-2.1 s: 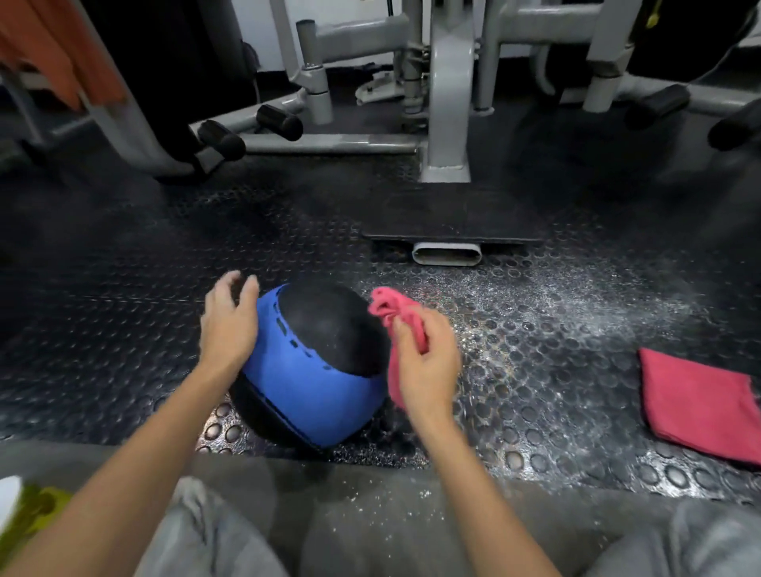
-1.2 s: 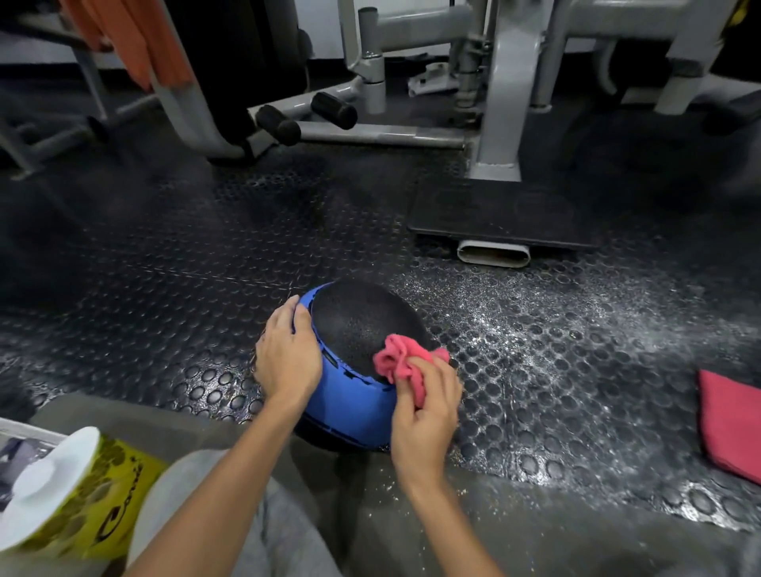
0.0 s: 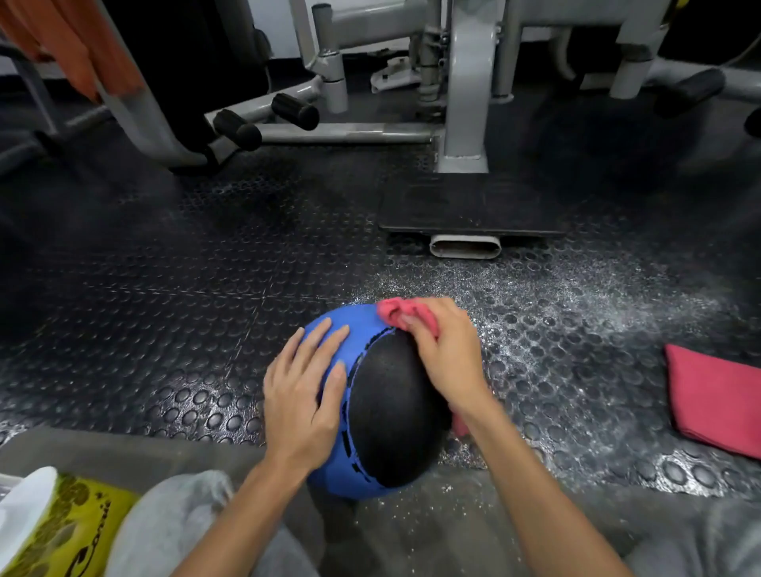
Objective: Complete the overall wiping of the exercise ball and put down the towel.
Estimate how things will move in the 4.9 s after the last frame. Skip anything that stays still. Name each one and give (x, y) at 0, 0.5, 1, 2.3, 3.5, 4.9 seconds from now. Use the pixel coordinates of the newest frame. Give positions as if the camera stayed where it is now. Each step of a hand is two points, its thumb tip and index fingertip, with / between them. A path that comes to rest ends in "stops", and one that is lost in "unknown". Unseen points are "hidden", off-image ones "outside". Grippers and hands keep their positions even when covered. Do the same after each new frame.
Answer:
blue and black exercise ball: (366, 401) (349, 366) (337, 341) (332, 327) (384, 411) (473, 375)
crumpled pink towel: (411, 321) (427, 313) (374, 304) (404, 323) (392, 331) (521, 350)
left hand: (339, 356)/(345, 327) (329, 334)/(319, 294) (332, 276)/(325, 258) (283, 256)/(281, 257) (323, 374)/(309, 349) (453, 290)/(444, 282)
right hand: (404, 314)/(398, 310) (409, 273)/(403, 271) (352, 294)/(351, 290) (400, 302)/(398, 302) (383, 329)/(380, 322) (501, 351)/(504, 336)

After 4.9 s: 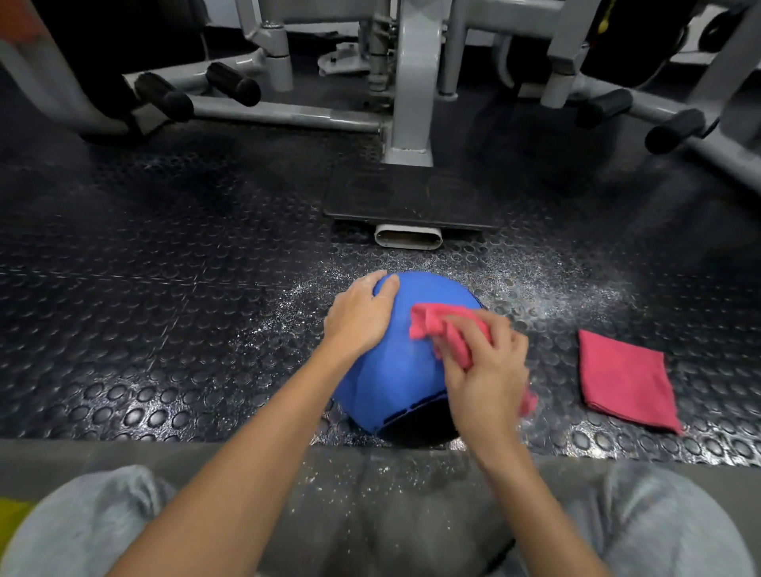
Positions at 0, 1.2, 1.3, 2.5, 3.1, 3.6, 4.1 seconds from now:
blue and black exercise ball: (410, 359) (432, 325) (431, 323) (370, 340) (323, 348) (337, 310) (341, 296)
crumpled pink towel: (453, 332) (483, 270) (486, 303) (520, 337) (386, 302) (346, 299) (357, 268)
left hand: (393, 276)/(386, 269) (423, 245)/(431, 259) (418, 243)/(428, 258) (290, 298)/(299, 287) (319, 265)/(309, 247) (332, 240)/(330, 231) (334, 218)/(328, 218)
right hand: (435, 334)/(439, 319) (466, 266)/(467, 262) (467, 303)/(466, 296) (544, 289)/(527, 287) (360, 268)/(358, 254) (326, 300)/(325, 282) (351, 263)/(345, 248)

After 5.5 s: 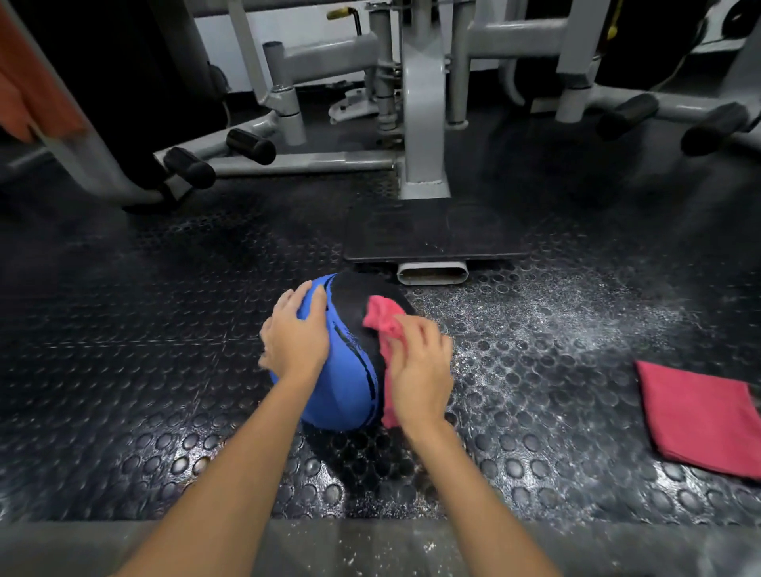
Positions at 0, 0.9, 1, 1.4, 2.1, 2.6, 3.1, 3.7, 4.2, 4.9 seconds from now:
blue and black exercise ball: (346, 352) (323, 378) (331, 378) (339, 387) (346, 409) (336, 408) (339, 408) (333, 405) (308, 400) (300, 401)
crumpled pink towel: (386, 337) (390, 344) (403, 356) (424, 404) (349, 360) (311, 366) (313, 367) (354, 497) (365, 329) (390, 389)
left hand: (315, 288)/(307, 281) (298, 306)/(282, 296) (313, 308)/(295, 296) (322, 327)/(302, 308) (263, 346)/(275, 327) (267, 354)/(274, 332) (272, 355)/(275, 330) (258, 348)/(275, 331) (269, 337)/(261, 319) (247, 343)/(242, 326)
right hand: (391, 330)/(389, 317) (401, 323)/(399, 323) (411, 320)/(406, 326) (432, 356)/(423, 363) (335, 362)/(334, 345) (284, 363)/(292, 348) (285, 367)/(294, 348) (347, 507)/(345, 489) (369, 340)/(369, 324) (395, 359)/(384, 365)

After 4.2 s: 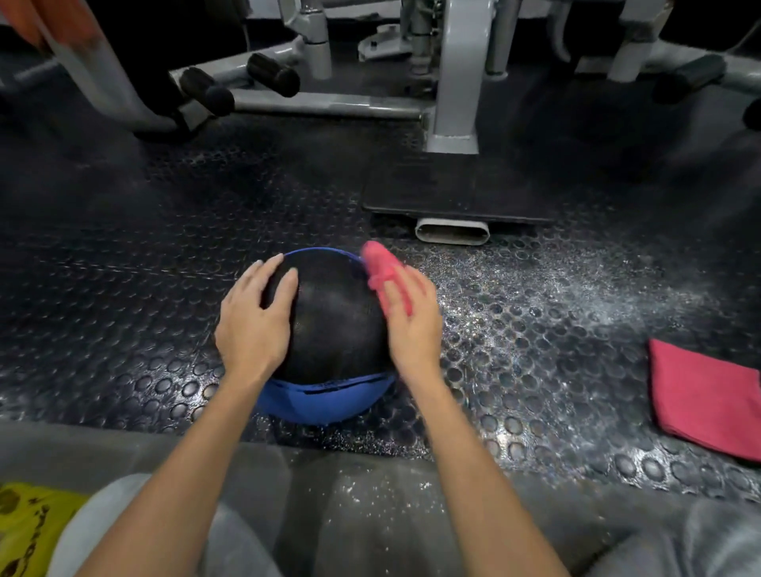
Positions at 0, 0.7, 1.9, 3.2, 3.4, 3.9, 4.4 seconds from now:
blue and black exercise ball: (322, 337) (315, 337) (325, 345) (382, 306) (386, 313) (387, 341) (381, 355)
crumpled pink towel: (384, 274) (401, 338) (333, 270) (455, 308) (440, 310) (432, 265) (395, 274)
left hand: (288, 269)/(280, 252) (266, 273)/(261, 257) (305, 293)/(290, 265) (348, 260)/(338, 238) (344, 242)/(346, 226) (337, 268)/(339, 253) (328, 296)/(331, 273)
right hand: (388, 285)/(388, 270) (410, 309)/(397, 314) (295, 244)/(299, 242) (466, 276)/(463, 272) (452, 281)/(449, 268) (419, 243)/(409, 242) (389, 260)/(388, 261)

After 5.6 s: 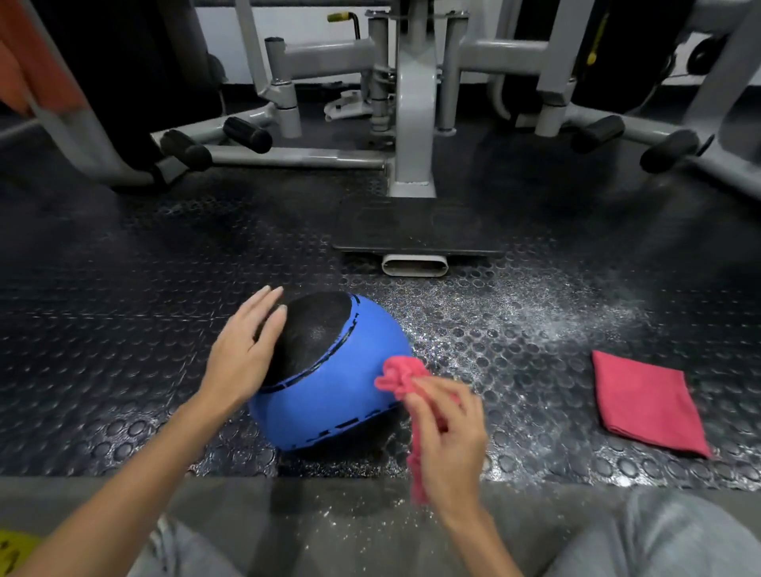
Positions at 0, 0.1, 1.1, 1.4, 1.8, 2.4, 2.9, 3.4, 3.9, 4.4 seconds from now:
blue and black exercise ball: (331, 372) (330, 370) (331, 332) (328, 329) (311, 323) (327, 323) (354, 291) (328, 318) (280, 380) (277, 400)
crumpled pink towel: (410, 393) (425, 363) (378, 289) (345, 345) (347, 293) (353, 277) (401, 261) (434, 295) (365, 335) (294, 349)
left hand: (286, 307)/(284, 286) (314, 315)/(308, 286) (310, 250)/(295, 264) (309, 250)/(302, 267) (285, 255)/(282, 263) (323, 260)/(308, 252) (359, 238)/(345, 226) (307, 291)/(263, 283) (242, 294)/(244, 298) (206, 337)/(219, 319)
right hand: (409, 390)/(406, 375) (427, 352)/(424, 337) (376, 283)/(376, 280) (344, 335)/(345, 329) (346, 275)/(345, 268) (340, 250)/(341, 243) (382, 231)/(383, 225) (424, 254)/(423, 248) (348, 308)/(341, 296) (277, 317)/(277, 310)

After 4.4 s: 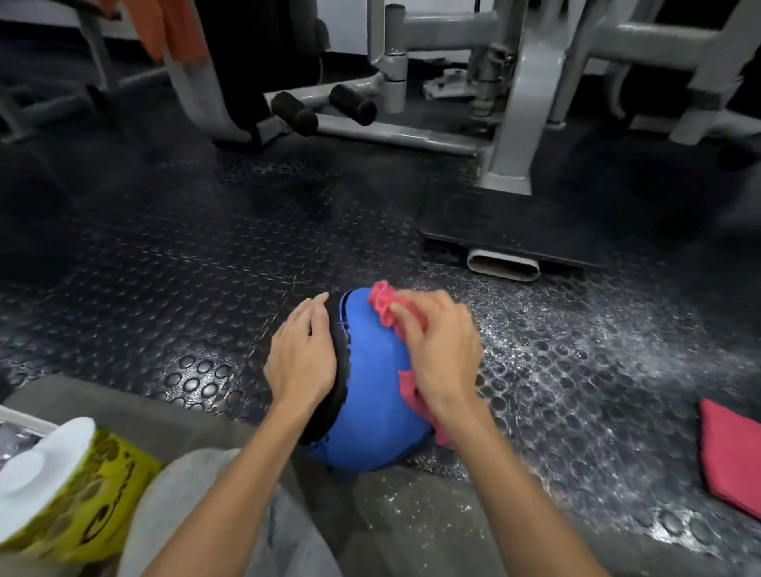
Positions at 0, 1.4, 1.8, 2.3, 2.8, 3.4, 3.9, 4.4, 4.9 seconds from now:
blue and black exercise ball: (370, 379) (376, 389) (384, 374) (429, 380) (480, 417) (499, 433) (504, 421) (515, 418) (509, 406)
crumpled pink towel: (402, 333) (452, 378) (423, 317) (482, 402) (560, 351) (547, 364) (524, 348) (518, 362) (546, 425)
left hand: (315, 304)/(324, 287) (335, 323)/(354, 301) (356, 289)/(374, 276) (433, 289)/(443, 278) (441, 318)/(442, 307) (478, 335)/(488, 319) (476, 326)/(493, 313) (494, 316)/(524, 316) (491, 314)/(513, 311)
right hand: (393, 298)/(390, 290) (458, 357)/(462, 341) (416, 313)/(415, 296) (477, 382)/(484, 362) (554, 348)/(549, 343) (525, 354)/(529, 338) (512, 349)/(510, 334) (512, 370)/(504, 353) (537, 423)/(540, 416)

